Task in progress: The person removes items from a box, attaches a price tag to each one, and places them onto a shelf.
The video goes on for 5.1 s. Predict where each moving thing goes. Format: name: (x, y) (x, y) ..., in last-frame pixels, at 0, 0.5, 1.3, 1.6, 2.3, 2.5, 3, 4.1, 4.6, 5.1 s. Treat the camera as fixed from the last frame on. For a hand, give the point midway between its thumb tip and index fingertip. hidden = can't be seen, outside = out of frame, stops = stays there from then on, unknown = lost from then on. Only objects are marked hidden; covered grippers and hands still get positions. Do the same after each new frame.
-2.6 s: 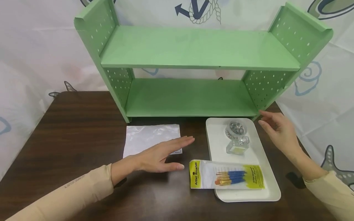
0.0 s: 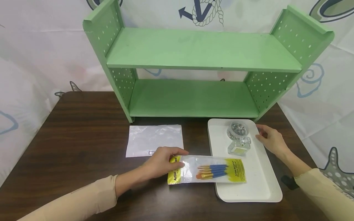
yellow pack of artist brushes: (207, 170) (189, 167) (171, 174) (170, 175) (165, 178) stops
left hand: (181, 160) (161, 158) (144, 166) (143, 169) (139, 171) (138, 172) (138, 172) (125, 131) stops

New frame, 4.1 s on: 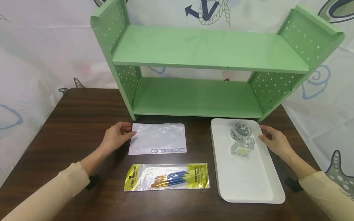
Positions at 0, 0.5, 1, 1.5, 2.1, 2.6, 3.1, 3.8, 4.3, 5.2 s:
white label sheet: (158, 139) (158, 139) (158, 139) (158, 139) (158, 139) (158, 139) (158, 139) (158, 138) (159, 138) (166, 136)
small blue-bordered price sticker: (154, 150) (154, 150) (154, 150) (154, 150) (154, 150) (154, 150) (154, 150) (154, 151) (156, 151) (163, 149)
left hand: (128, 129) (130, 127) (130, 128) (130, 128) (130, 129) (130, 129) (130, 129) (130, 129) (130, 129) (136, 129)
right hand: (255, 132) (255, 132) (255, 132) (255, 131) (261, 112) (189, 125) (182, 130) (179, 131) (181, 130) (190, 126)

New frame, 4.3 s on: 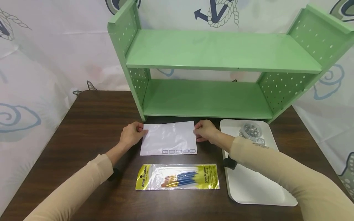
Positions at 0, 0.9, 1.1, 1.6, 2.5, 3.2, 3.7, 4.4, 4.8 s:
white label sheet: (169, 138) (176, 136) (176, 135) (182, 130) (186, 129) (187, 131) stops
small blue-bordered price sticker: (165, 152) (172, 150) (174, 148) (180, 144) (186, 143) (186, 143) stops
left hand: (140, 130) (146, 130) (146, 129) (150, 126) (153, 126) (155, 126) (154, 127) (155, 128) (157, 128)
right hand: (190, 131) (199, 127) (204, 122) (184, 146) (181, 142) (182, 144) stops

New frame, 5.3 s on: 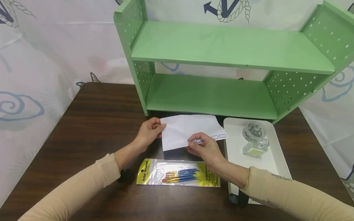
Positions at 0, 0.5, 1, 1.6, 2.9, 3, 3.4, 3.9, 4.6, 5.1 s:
white label sheet: (192, 131) (191, 131) (192, 130) (191, 130) (179, 133) stops
small blue-bordered price sticker: (192, 142) (193, 143) (195, 142) (192, 143) (196, 142) (196, 142) (197, 143) (196, 150) (193, 159) (193, 164)
left hand: (160, 126) (160, 125) (160, 125) (158, 126) (151, 125) (151, 125) (149, 124) (187, 146) (186, 158) (184, 166)
right hand: (184, 142) (186, 143) (188, 143) (187, 145) (195, 142) (195, 142) (195, 142) (195, 149) (192, 160) (192, 165)

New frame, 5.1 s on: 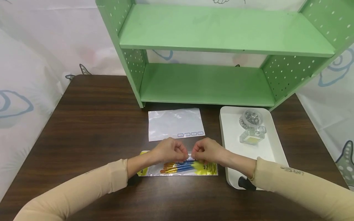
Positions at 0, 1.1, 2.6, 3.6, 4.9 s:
left hand: (181, 158) (182, 161) (162, 122) (127, 75) (129, 76)
right hand: (189, 157) (189, 160) (194, 157) (196, 160) (197, 159)

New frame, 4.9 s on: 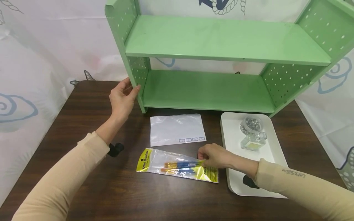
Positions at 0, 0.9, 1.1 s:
yellow pack of artist brushes: (178, 165) (181, 131) (180, 105)
small blue-bordered price sticker: (192, 165) (203, 130) (206, 106)
right hand: (198, 163) (211, 132) (215, 109)

